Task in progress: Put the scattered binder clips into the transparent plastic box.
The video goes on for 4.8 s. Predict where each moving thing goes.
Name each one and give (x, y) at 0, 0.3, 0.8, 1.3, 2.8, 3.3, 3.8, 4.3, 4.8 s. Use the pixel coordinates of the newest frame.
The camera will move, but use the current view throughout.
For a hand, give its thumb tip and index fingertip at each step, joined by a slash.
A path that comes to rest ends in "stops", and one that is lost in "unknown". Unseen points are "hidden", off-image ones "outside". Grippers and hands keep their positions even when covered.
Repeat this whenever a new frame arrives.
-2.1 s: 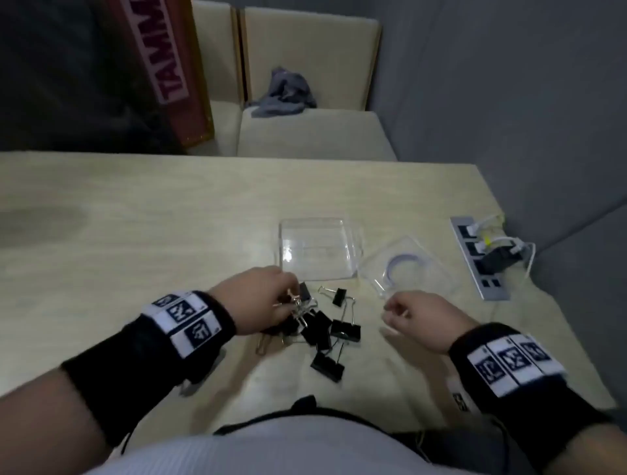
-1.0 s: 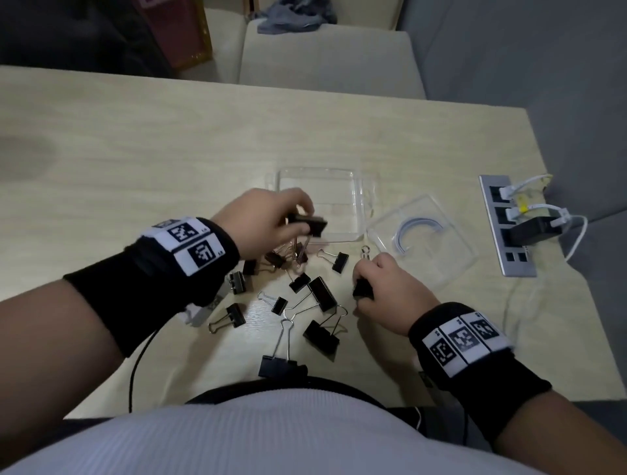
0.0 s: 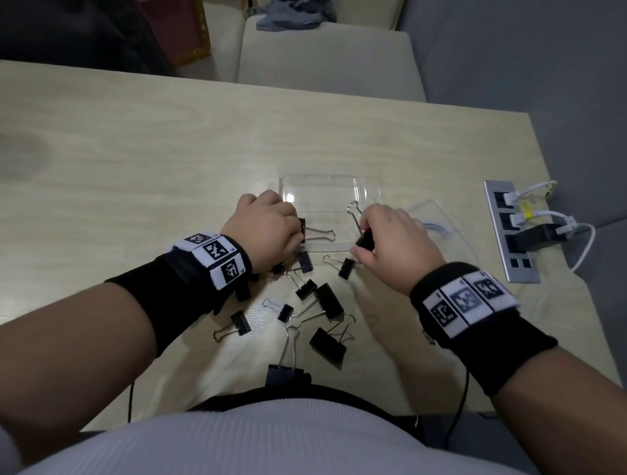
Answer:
large black binder clip: (365, 240) (343, 232) (348, 238) stops
large black binder clip: (284, 375) (284, 375) (284, 373) (299, 339) (319, 227) (322, 227) (307, 216) (294, 233) (306, 237)
large black binder clip: (328, 301) (328, 301) (334, 302) (358, 297) (366, 277) (375, 227) (378, 229) (345, 229) (354, 227)
large black binder clip: (328, 346) (328, 346) (328, 346) (328, 346) (328, 346) (328, 346) (328, 346) (328, 346) (341, 329)
left hand: (300, 232)/(290, 239) (298, 240)/(292, 237) (263, 379)/(300, 360) (278, 347)/(293, 332) (291, 200)/(278, 197) (313, 234)/(327, 211) (308, 219)/(315, 207) (296, 232)/(294, 214) (298, 243)/(299, 231)
right hand: (353, 247)/(363, 229) (339, 233)/(336, 220) (341, 317)/(324, 293) (344, 310)/(354, 286) (357, 288)/(357, 274) (359, 232)/(372, 215) (362, 233)/(375, 219) (343, 233)/(347, 213) (331, 352)/(333, 313)

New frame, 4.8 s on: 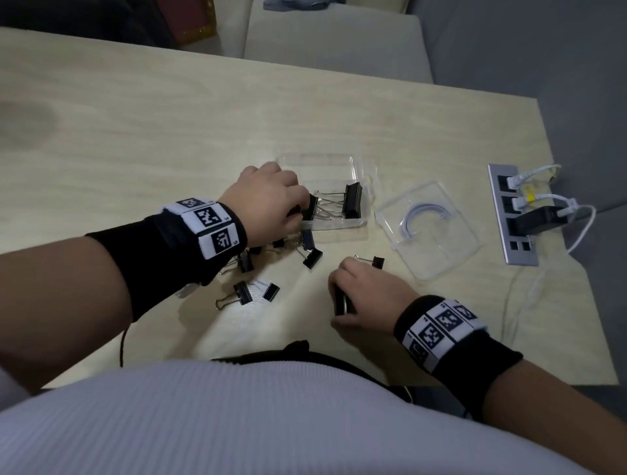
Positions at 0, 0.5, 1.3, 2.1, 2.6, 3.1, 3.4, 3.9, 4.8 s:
transparent plastic box: (323, 192) (323, 192) (323, 192) (323, 192) (323, 192) (323, 192) (323, 192) (331, 184) (325, 235)
large black binder clip: (341, 300) (380, 211) (330, 203) stops
small black binder clip: (377, 262) (377, 262) (378, 254) (364, 205) (317, 152) stops
small black binder clip: (312, 259) (312, 259) (312, 259) (312, 259) (311, 260) (337, 264) (346, 233) (334, 201) (334, 201)
small black binder clip: (243, 293) (243, 293) (243, 293) (279, 203) (300, 202) stops
small black binder clip: (307, 239) (307, 239) (307, 239) (307, 239) (307, 239) (308, 244) (302, 253) (302, 163) (288, 207)
left hand: (301, 215)/(302, 204) (305, 269)/(315, 246) (257, 226)/(251, 203) (287, 211)/(287, 205) (288, 190)/(291, 182) (304, 245)/(311, 229) (304, 253)/(300, 239) (315, 164)/(304, 157) (295, 212)/(306, 204)
right hand: (330, 323)/(333, 287) (363, 216)/(375, 198) (368, 241)/(367, 233) (355, 201)/(352, 191) (309, 268)/(307, 249) (333, 271)/(332, 254) (337, 244)/(341, 228) (331, 194)/(343, 171) (318, 228)/(340, 212)

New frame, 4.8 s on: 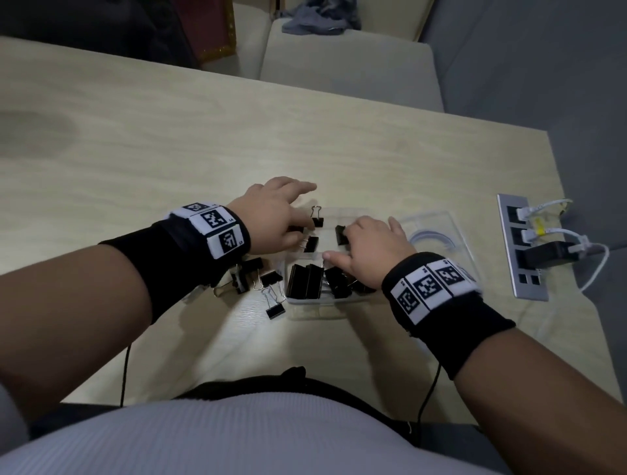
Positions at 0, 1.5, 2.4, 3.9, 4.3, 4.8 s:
transparent plastic box: (331, 259) (335, 236) stops
small black binder clip: (275, 310) (338, 248) (359, 219) (359, 219) (359, 219) hidden
small black binder clip: (296, 229) (303, 208) stops
small black binder clip: (253, 265) (253, 273) (288, 196) (325, 207) stops
small black binder clip: (240, 282) (240, 282) (240, 282) (227, 291) (282, 303) (331, 251)
small black binder clip: (231, 264) (231, 264) (231, 264) (230, 264) (247, 259) (261, 221)
left hand: (302, 234)/(314, 226) (254, 281)/(259, 266) (288, 196)/(288, 192) (224, 273)/(239, 258) (247, 263)/(247, 251) (257, 212)/(255, 204)
right hand: (325, 251)/(348, 236) (335, 248)/(329, 243) (315, 302)/(304, 296) (258, 309)/(234, 298) (297, 302)/(287, 291) (320, 252)/(325, 237)

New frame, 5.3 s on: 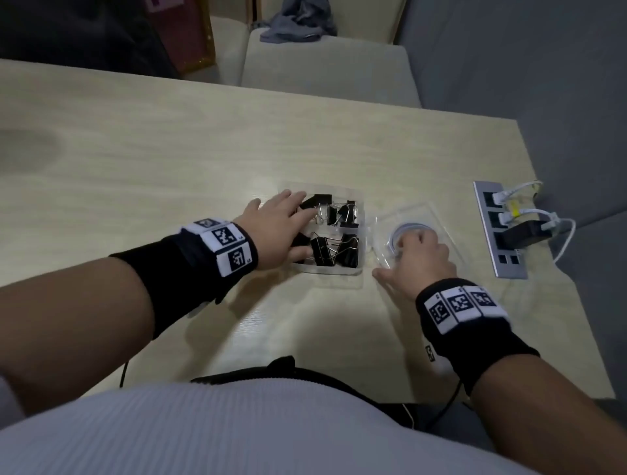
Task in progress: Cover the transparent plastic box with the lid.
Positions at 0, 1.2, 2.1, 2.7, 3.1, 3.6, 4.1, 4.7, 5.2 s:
transparent lid with blue handle: (415, 247) (360, 194) (288, 165) (288, 176) (287, 171) (292, 178) (319, 215) (332, 225) (335, 224)
left hand: (311, 248)/(313, 208) (315, 185)/(295, 146) (231, 148)/(228, 141) (233, 155)/(228, 149) (228, 155)/(225, 147) (233, 162)/(231, 155) (264, 190)/(260, 184) (298, 204)/(290, 198) (300, 211)/(292, 205)
right hand: (375, 268)/(404, 244) (400, 188)/(386, 200) (355, 268)/(333, 256) (357, 259)/(346, 255) (372, 236)/(363, 230) (335, 244)/(355, 213) (367, 240)/(375, 207) (370, 233)/(375, 217) (376, 230)/(381, 212)

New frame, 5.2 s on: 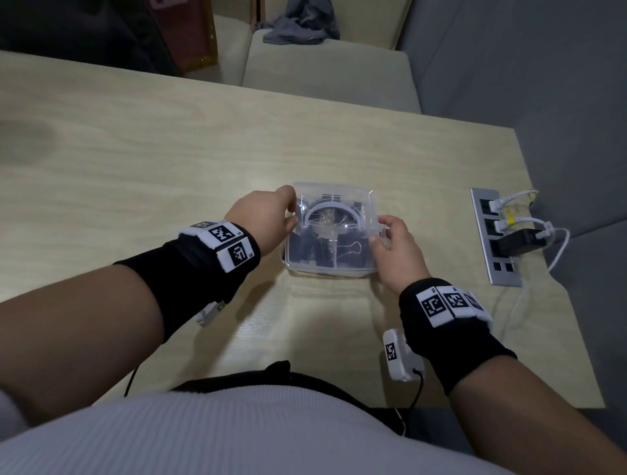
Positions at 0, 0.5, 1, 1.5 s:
left hand: (298, 213)/(289, 207) (282, 208)/(273, 196) (284, 218)/(265, 235) (285, 211)/(269, 214)

